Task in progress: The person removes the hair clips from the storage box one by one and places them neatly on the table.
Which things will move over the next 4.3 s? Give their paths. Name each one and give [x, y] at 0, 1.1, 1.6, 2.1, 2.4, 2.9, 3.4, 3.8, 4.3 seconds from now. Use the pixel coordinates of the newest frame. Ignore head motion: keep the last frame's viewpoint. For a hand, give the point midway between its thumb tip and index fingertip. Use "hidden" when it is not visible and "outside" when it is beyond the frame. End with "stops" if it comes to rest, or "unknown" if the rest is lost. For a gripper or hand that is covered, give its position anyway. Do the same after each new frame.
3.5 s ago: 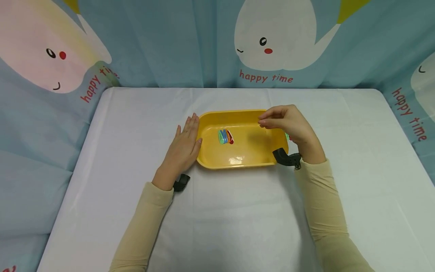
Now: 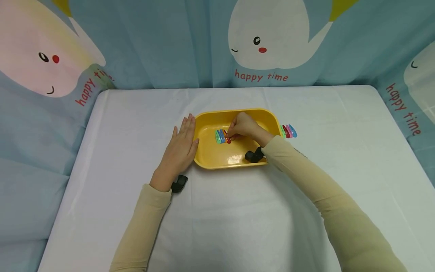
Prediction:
white hair clip: [228, 135] [230, 136] [232, 136] [234, 135] [234, 133] [235, 129] [237, 128] [241, 126] [248, 123]
right hand: [223, 136] [224, 135] [227, 135] [230, 133] [230, 131] [232, 128] [235, 127] [239, 124] [246, 121]

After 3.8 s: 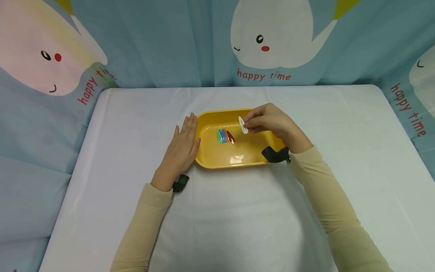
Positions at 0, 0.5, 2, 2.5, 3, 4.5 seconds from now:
white hair clip: [243, 125] [250, 122] [280, 121] [290, 120] [296, 120] [301, 127]
right hand: [241, 123] [248, 121] [279, 120] [289, 118] [294, 118] [300, 125]

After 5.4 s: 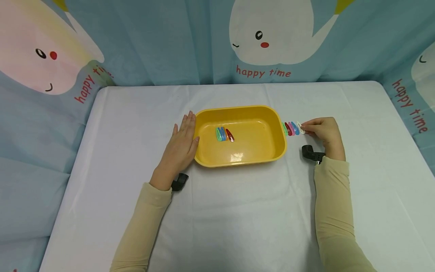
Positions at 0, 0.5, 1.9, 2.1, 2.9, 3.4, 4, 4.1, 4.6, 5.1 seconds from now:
right hand: [299, 126] [298, 126] [299, 124] [300, 124] [302, 122] [300, 115] [290, 114] [288, 115] [279, 117] [270, 117]

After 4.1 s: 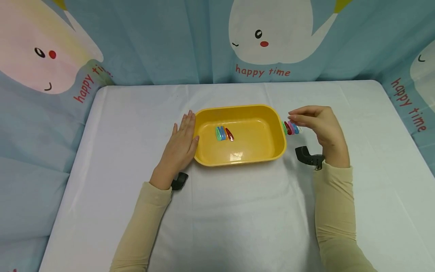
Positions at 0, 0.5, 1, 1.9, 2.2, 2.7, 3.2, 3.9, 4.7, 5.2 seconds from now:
right hand: [287, 114] [278, 117] [269, 116] [248, 118] [241, 120] [234, 121] [228, 127] [227, 132] stops

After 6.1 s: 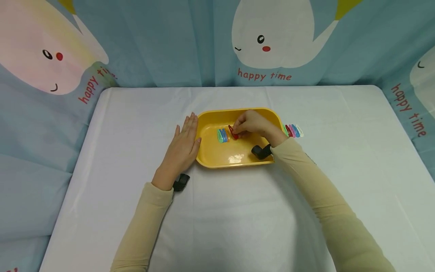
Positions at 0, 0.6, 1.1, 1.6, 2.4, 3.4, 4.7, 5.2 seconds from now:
red hair clip: [233, 132] [234, 132] [235, 131] [237, 129] [247, 125] [264, 123] [283, 117] [288, 118]
right hand: [229, 132] [231, 131] [232, 130] [235, 128] [245, 125] [263, 123] [282, 118] [288, 117]

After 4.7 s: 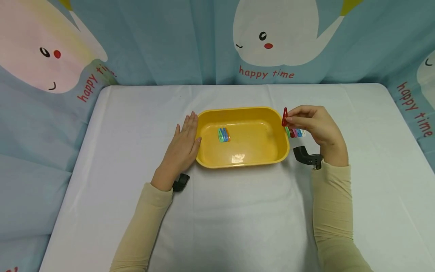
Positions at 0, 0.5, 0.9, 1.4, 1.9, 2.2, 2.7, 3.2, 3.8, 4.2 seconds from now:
red hair clip: [285, 117] [290, 117] [295, 117] [301, 117] [303, 118] [304, 120] [307, 124] [307, 127] stops
right hand: [284, 118] [290, 117] [294, 117] [300, 117] [302, 118] [304, 120] [306, 123] [306, 126] stops

